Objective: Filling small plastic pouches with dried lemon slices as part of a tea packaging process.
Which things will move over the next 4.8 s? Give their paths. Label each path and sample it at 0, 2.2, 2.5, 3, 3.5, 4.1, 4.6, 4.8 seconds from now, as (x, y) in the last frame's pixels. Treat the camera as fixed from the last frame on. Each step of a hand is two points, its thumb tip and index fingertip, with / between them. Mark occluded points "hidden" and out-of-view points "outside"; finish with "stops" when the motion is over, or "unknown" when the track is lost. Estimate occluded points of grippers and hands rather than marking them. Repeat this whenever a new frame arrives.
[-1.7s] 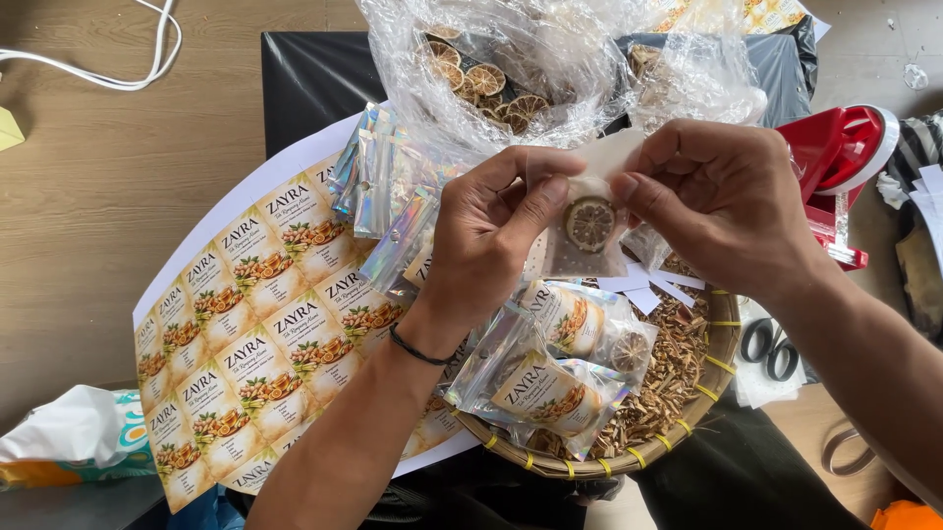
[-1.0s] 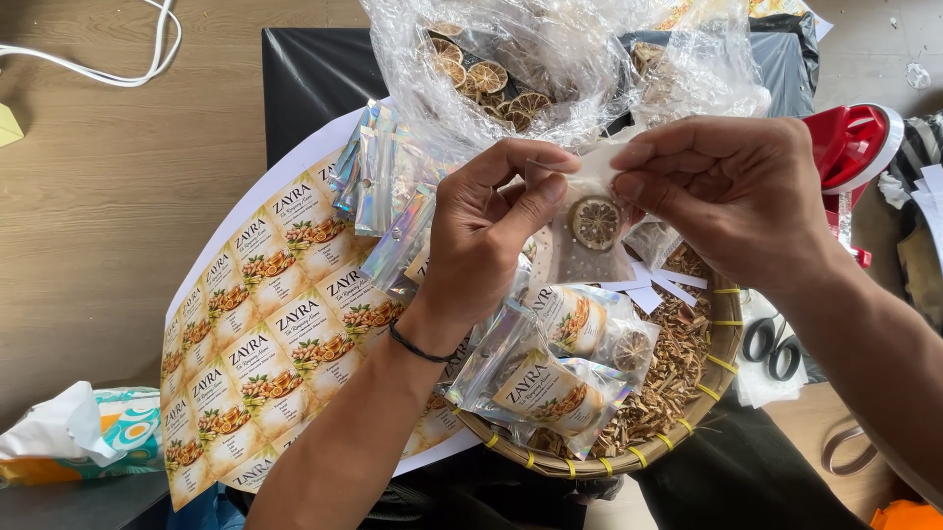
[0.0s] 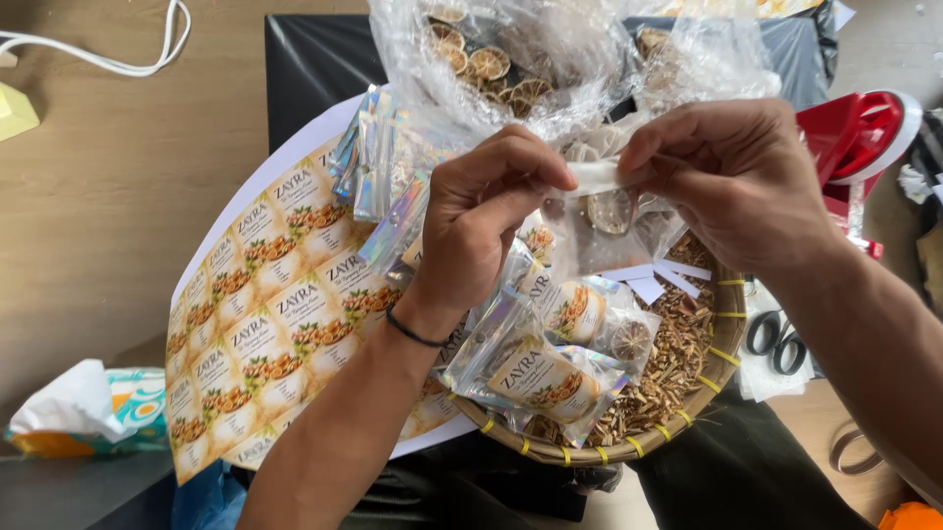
small clear pouch with dried lemon slice: (606, 213) (644, 297) (628, 279) (600, 278) (648, 222) (635, 252) (622, 283) (628, 273)
left hand: (547, 184)/(571, 190) (604, 273)/(584, 299) (586, 254)/(604, 241) (554, 253)/(559, 258) (611, 215)/(615, 221) (618, 225)/(626, 237) (599, 252)/(604, 253) (600, 245)/(606, 249)
right hand: (630, 180)/(630, 167) (670, 236)/(690, 241) (654, 237)/(660, 238) (621, 244)/(621, 242) (667, 184)/(656, 170) (664, 217)/(665, 221) (644, 248)/(633, 227) (652, 244)/(632, 229)

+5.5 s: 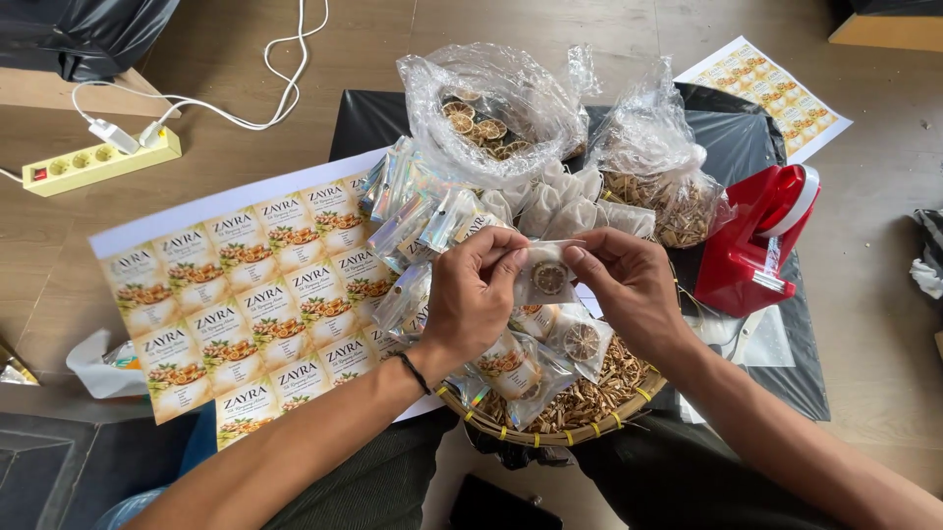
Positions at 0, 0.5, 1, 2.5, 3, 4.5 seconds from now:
left hand: (521, 247)/(531, 256) (542, 257)/(543, 256) (536, 257)/(533, 286) (530, 249)/(532, 279) (541, 257)/(544, 267) (538, 258)/(532, 276)
right hand: (566, 250)/(553, 248) (567, 255)/(562, 251) (567, 259)/(566, 258) (577, 244)/(573, 250) (579, 242)/(575, 248) (777, 256)/(783, 272)

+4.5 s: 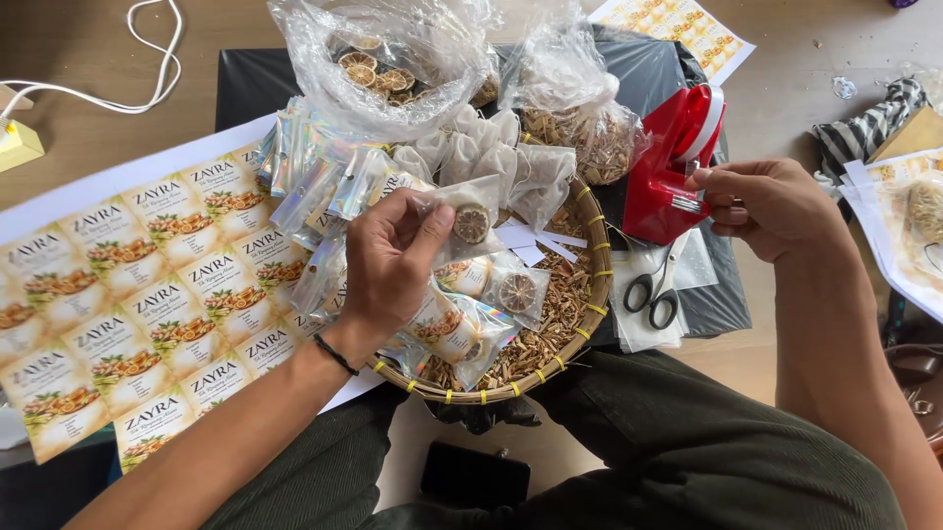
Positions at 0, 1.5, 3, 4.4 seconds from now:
right hand: (691, 180)/(698, 196) (687, 200)/(688, 213) (673, 213)/(670, 232) (475, 194)/(468, 173)

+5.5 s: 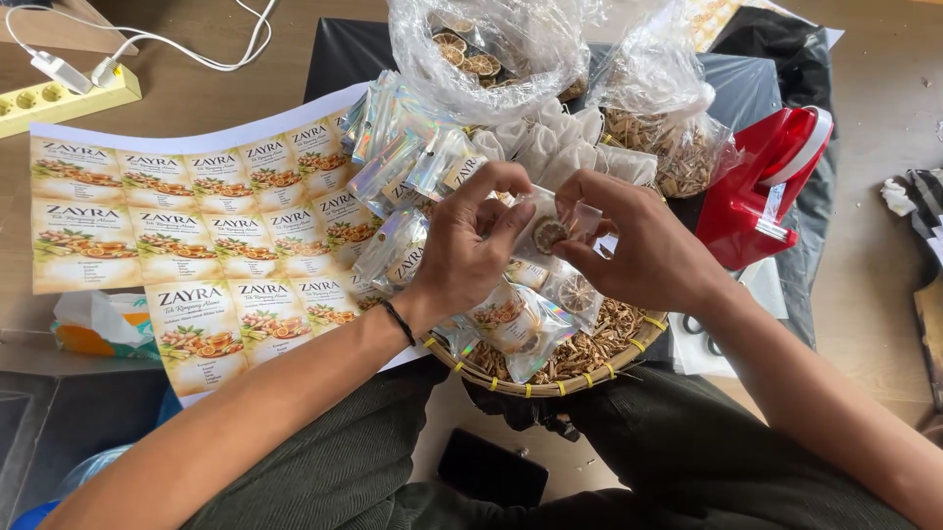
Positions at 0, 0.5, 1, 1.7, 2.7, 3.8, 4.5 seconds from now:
small clear pouch with dried lemon slice: (550, 231) (554, 236) (558, 245) (557, 248) (555, 248) (543, 249) (546, 242)
left hand: (531, 202)/(531, 195) (541, 218)/(553, 211) (555, 219)/(556, 225) (552, 214)/(549, 233) (541, 209)/(539, 229) (542, 205)/(539, 218) (541, 203)/(538, 214)
right hand: (563, 247)/(562, 215) (564, 256)/(559, 221) (561, 260)/(556, 227) (563, 266)/(553, 231) (561, 265)/(552, 227) (567, 239)/(560, 233) (576, 226)/(577, 230)

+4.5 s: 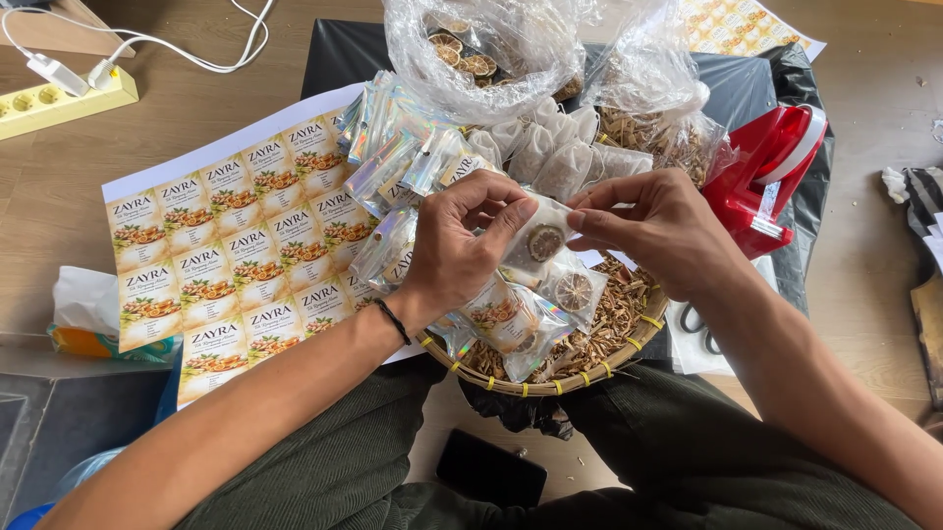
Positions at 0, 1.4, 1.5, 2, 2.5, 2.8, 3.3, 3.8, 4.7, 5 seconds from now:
small clear pouch with dried lemon slice: (541, 238) (523, 229) (523, 229) (519, 225) (518, 224) (517, 224) (517, 224) (517, 224) (514, 215) (515, 215)
left hand: (535, 199)/(532, 210) (539, 227)/(533, 197) (538, 227)/(532, 196) (530, 223)/(532, 194) (529, 220)/(528, 191) (531, 215)/(526, 190) (531, 209)/(526, 194) (528, 208)/(527, 200) (520, 197)/(517, 194) (520, 198)/(517, 196)
right hand: (571, 222)/(572, 226) (570, 218)/(570, 211) (570, 216)/(570, 209) (566, 223)/(567, 214) (555, 226)/(557, 216) (555, 228)/(557, 216) (560, 234)/(560, 227) (554, 240)/(555, 234) (555, 225)/(556, 223) (549, 230)/(550, 229)

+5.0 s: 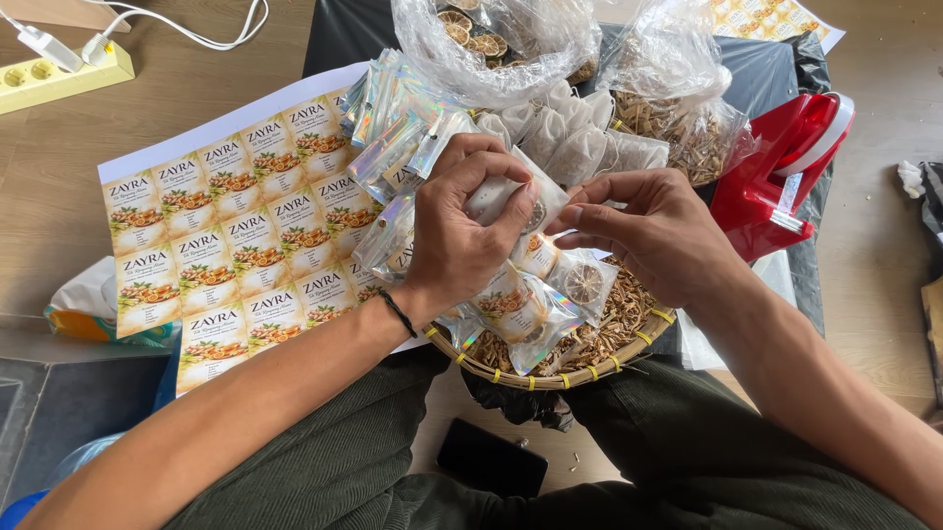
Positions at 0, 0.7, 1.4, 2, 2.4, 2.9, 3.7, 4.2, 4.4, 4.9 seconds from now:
left hand: (532, 184)/(530, 181) (531, 192)/(525, 188) (530, 200)/(524, 191) (529, 207)/(520, 200) (528, 209)/(519, 206) (531, 209)/(521, 207) (532, 197)/(518, 213) (533, 195)/(520, 210) (533, 194)/(524, 210) (523, 185)/(514, 201)
right hand: (562, 218)/(562, 217) (563, 221)/(563, 221) (563, 225)/(565, 222) (557, 230)/(560, 224) (556, 232)/(558, 225) (562, 233)/(565, 224) (563, 234)/(570, 228) (563, 231)/(572, 226) (563, 229)/(570, 227) (586, 205)/(570, 200)

